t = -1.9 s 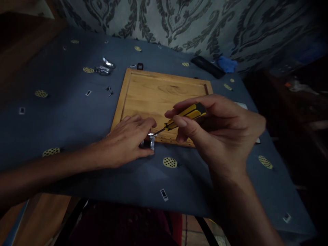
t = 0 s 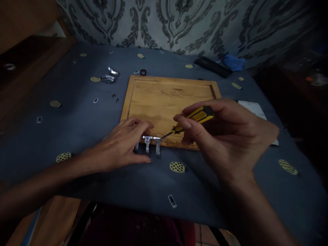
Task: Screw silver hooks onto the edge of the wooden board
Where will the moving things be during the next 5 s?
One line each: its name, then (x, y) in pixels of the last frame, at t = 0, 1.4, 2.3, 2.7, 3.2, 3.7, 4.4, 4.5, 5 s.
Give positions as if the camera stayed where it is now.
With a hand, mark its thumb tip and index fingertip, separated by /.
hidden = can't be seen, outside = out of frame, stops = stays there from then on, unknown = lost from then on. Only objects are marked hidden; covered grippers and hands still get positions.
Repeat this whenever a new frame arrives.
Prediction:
yellow and black screwdriver: (189, 120) (189, 120) (190, 120) (201, 118) (195, 116) (190, 115) stops
left hand: (151, 159)/(153, 131) (147, 153)/(152, 136) (143, 154)/(148, 123) (146, 151)/(149, 127) (122, 106)/(120, 99) (106, 94)/(103, 89) (109, 99)/(107, 93) (109, 99)/(106, 93) (105, 102)/(103, 96)
right hand: (172, 119)/(181, 114) (173, 118)/(182, 116) (177, 115)/(185, 115) (186, 112)/(195, 113) (183, 112)/(187, 109) (184, 111)/(181, 111) stops

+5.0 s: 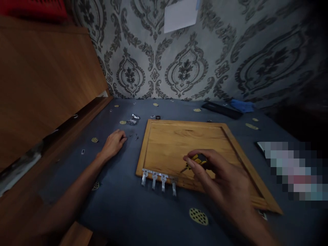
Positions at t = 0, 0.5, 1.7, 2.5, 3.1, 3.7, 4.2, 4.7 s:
yellow and black screwdriver: (194, 162) (195, 161) (198, 162) (200, 160) stops
small metal screw: (127, 137) (127, 137) (170, 174) hidden hidden hidden hidden hidden
left hand: (128, 139)/(127, 134) (128, 141)/(127, 135) (173, 173)/(168, 173) (173, 178)/(173, 178) (181, 182)/(174, 182) (178, 181)/(171, 182) (179, 181)/(174, 183) (177, 180)/(174, 181)
right hand: (189, 158)/(188, 159) (189, 157)/(189, 159) (189, 161)/(191, 164) (193, 159)/(195, 163) (193, 159)/(191, 158) (195, 159)/(193, 158) stops

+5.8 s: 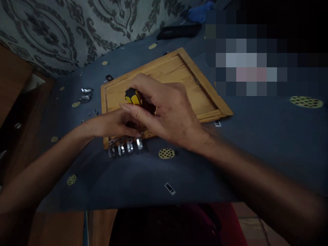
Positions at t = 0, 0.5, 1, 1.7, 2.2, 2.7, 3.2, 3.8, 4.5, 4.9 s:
yellow and black screwdriver: (133, 100) (133, 99) (134, 99) (134, 104) (133, 105) (133, 105) (133, 104) (124, 110) (119, 113) (117, 115)
right hand: (124, 102)/(125, 107) (121, 103)/(124, 107) (122, 103)/(131, 104) (123, 106)/(129, 104) (122, 107)/(127, 106) (121, 107)/(127, 106) (123, 104)/(127, 103) (114, 103)/(119, 104) (105, 111)/(119, 110) (109, 125)/(107, 112)

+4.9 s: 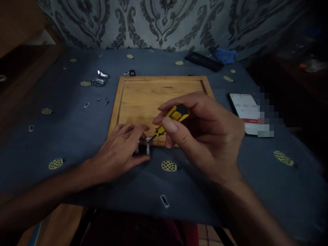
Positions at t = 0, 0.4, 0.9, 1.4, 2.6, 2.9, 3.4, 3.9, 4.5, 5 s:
yellow and black screwdriver: (169, 120) (167, 120) (160, 119) (182, 112) (160, 114) (145, 115) (147, 113) (183, 109) (170, 117) (167, 117)
left hand: (146, 154)/(150, 132) (146, 152)/(149, 135) (146, 150)/(147, 133) (144, 151)/(149, 132) (144, 149)/(146, 137) (145, 149)/(147, 133) (145, 149)/(146, 135) (145, 150)/(149, 135) (145, 151)/(149, 133) (163, 121)/(167, 103)
right hand: (154, 126)/(159, 112) (157, 118)/(155, 107) (151, 119)/(150, 116) (169, 104)/(189, 113) (148, 115)/(151, 108) (130, 114)/(142, 108) (124, 114)/(156, 115) (161, 96)/(186, 108) (155, 110)/(169, 118) (150, 120)/(173, 104)

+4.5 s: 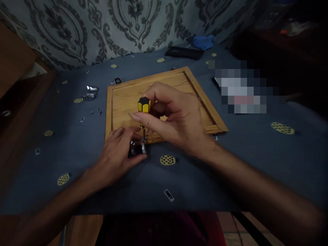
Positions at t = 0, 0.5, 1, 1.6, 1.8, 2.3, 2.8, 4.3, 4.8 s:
yellow and black screwdriver: (144, 114) (141, 115) (141, 117) (141, 115) (140, 116) (125, 111) (126, 110) (133, 117) hidden
left hand: (141, 151)/(142, 133) (136, 120)/(138, 103) (138, 117)/(137, 123) (142, 118)/(144, 107) (146, 122)/(150, 100) (133, 112)/(133, 97) (134, 111)/(132, 95) (141, 122)/(144, 101) unknown
right hand: (129, 112)/(144, 115) (128, 121)/(143, 103) (134, 132)/(141, 85) (139, 128)/(143, 103) (139, 128)/(144, 103) (141, 157)/(136, 126) (143, 157)/(135, 127) (142, 156)/(135, 125) (140, 162)/(134, 125)

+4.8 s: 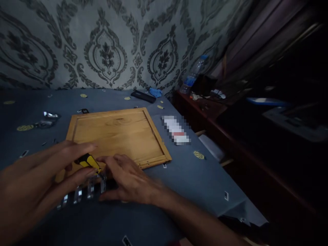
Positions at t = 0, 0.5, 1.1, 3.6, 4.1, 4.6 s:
right hand: (96, 204)/(95, 159) (98, 197)/(95, 160) (98, 201)/(95, 160) (101, 190)/(95, 161) (101, 192)/(94, 162) (101, 193)/(95, 163)

